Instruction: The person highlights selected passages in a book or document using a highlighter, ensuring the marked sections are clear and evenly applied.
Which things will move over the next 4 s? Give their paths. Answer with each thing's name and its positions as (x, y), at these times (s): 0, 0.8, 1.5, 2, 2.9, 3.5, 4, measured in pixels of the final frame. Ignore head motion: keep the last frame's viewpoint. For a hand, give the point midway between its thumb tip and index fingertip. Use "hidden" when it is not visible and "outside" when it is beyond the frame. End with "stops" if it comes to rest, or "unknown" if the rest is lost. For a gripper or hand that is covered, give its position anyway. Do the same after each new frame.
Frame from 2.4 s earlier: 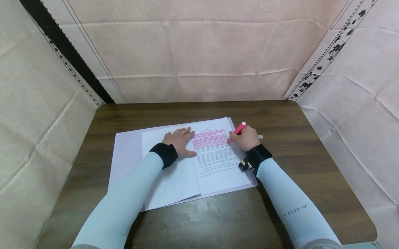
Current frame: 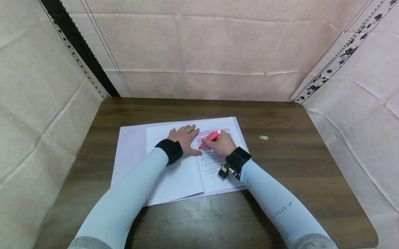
pink highlighter: (211, 138) (213, 137) (218, 136) (221, 135) (227, 135) (232, 134) (237, 133)
right hand: (203, 142) (208, 141) (213, 140) (214, 141) (221, 140) (226, 138) (231, 138)

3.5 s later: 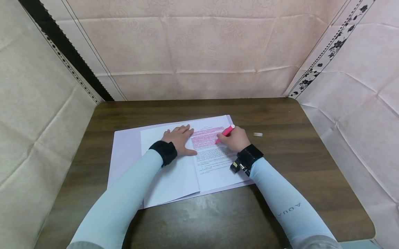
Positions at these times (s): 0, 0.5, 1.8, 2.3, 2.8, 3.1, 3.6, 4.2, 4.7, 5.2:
pink highlighter: (226, 133) (230, 132) (240, 130) (227, 128) (206, 137) (205, 137) (205, 137) (209, 136) (213, 136) (215, 135)
right hand: (219, 137) (225, 136) (234, 135) (219, 133) (199, 140) (198, 141) (198, 142) (202, 141) (206, 140) (209, 140)

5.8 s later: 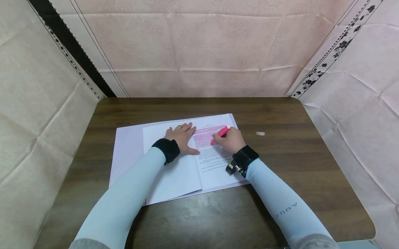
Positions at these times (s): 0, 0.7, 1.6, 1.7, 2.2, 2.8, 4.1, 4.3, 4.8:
pink highlighter: (221, 133) (225, 133) (233, 131) (234, 132) (237, 130) (241, 130) (211, 134) (208, 137) (208, 137)
right hand: (215, 138) (219, 137) (227, 136) (227, 136) (231, 135) (234, 134) (203, 139) (201, 140) (201, 141)

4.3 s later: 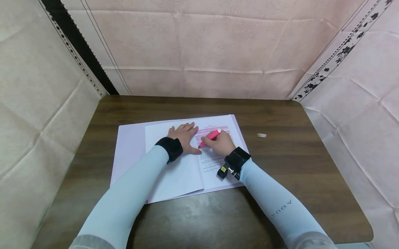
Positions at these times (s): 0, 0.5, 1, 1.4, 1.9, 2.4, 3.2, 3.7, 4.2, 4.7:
pink highlighter: (211, 137) (210, 137) (213, 136) (215, 136) (219, 135) (222, 135) (231, 134) (236, 133) (240, 132) (244, 132)
right hand: (203, 140) (203, 141) (206, 141) (208, 140) (212, 139) (215, 140) (224, 138) (229, 137) (233, 137) (236, 136)

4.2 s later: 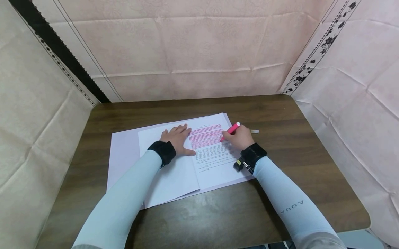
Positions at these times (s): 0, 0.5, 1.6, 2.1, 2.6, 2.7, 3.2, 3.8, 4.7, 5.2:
pink highlighter: (231, 130) (235, 130) (226, 129) (204, 137) (203, 138) (203, 138) (204, 138) (207, 137) (215, 135) (223, 133)
right hand: (225, 135) (228, 134) (218, 134) (197, 141) (196, 143) (196, 143) (197, 143) (200, 142) (209, 140) (217, 137)

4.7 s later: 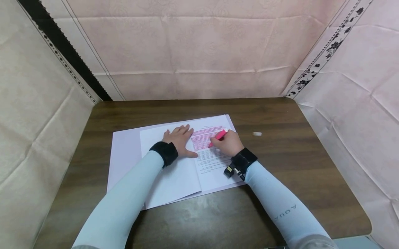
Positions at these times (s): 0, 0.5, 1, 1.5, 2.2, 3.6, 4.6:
pink highlighter: (218, 137) (226, 135) (236, 133) (242, 132) (223, 131) (208, 139) (210, 141)
right hand: (212, 142) (220, 139) (229, 137) (234, 137) (214, 136) (201, 143) (202, 144)

